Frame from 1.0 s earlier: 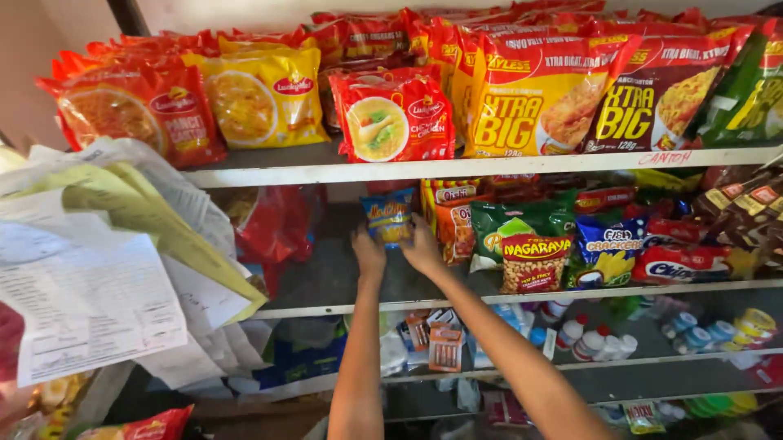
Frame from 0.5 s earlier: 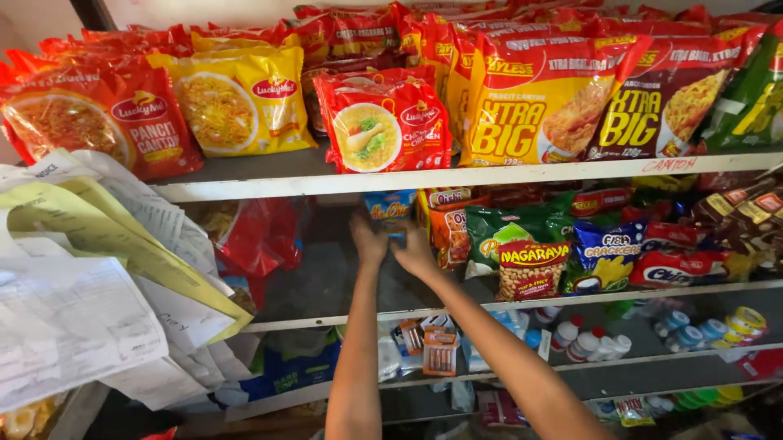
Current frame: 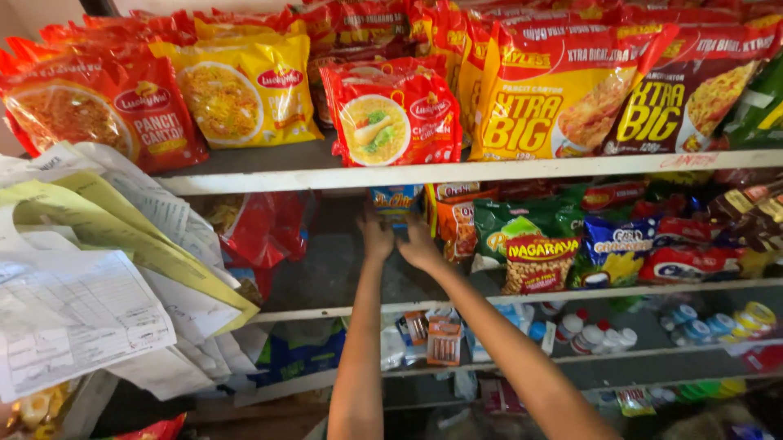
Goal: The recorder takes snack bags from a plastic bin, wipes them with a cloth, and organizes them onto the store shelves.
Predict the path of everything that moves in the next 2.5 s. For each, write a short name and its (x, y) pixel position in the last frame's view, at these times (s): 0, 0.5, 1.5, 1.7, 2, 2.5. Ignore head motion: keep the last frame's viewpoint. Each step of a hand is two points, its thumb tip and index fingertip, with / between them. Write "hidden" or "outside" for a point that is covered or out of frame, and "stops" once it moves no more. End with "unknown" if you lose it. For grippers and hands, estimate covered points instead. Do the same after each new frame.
large clear plastic bag of snacks: hidden (467, 427) (484, 420) (486, 425) (476, 415) (468, 420)
left hand: (388, 220)/(368, 197) (379, 297)/(379, 285) (470, 415)/(459, 396) (463, 417)/(458, 403) outside/(481, 433) outside
right hand: (399, 237)/(402, 213) (468, 316)/(458, 312) outside outside (517, 433)/(513, 427) outside

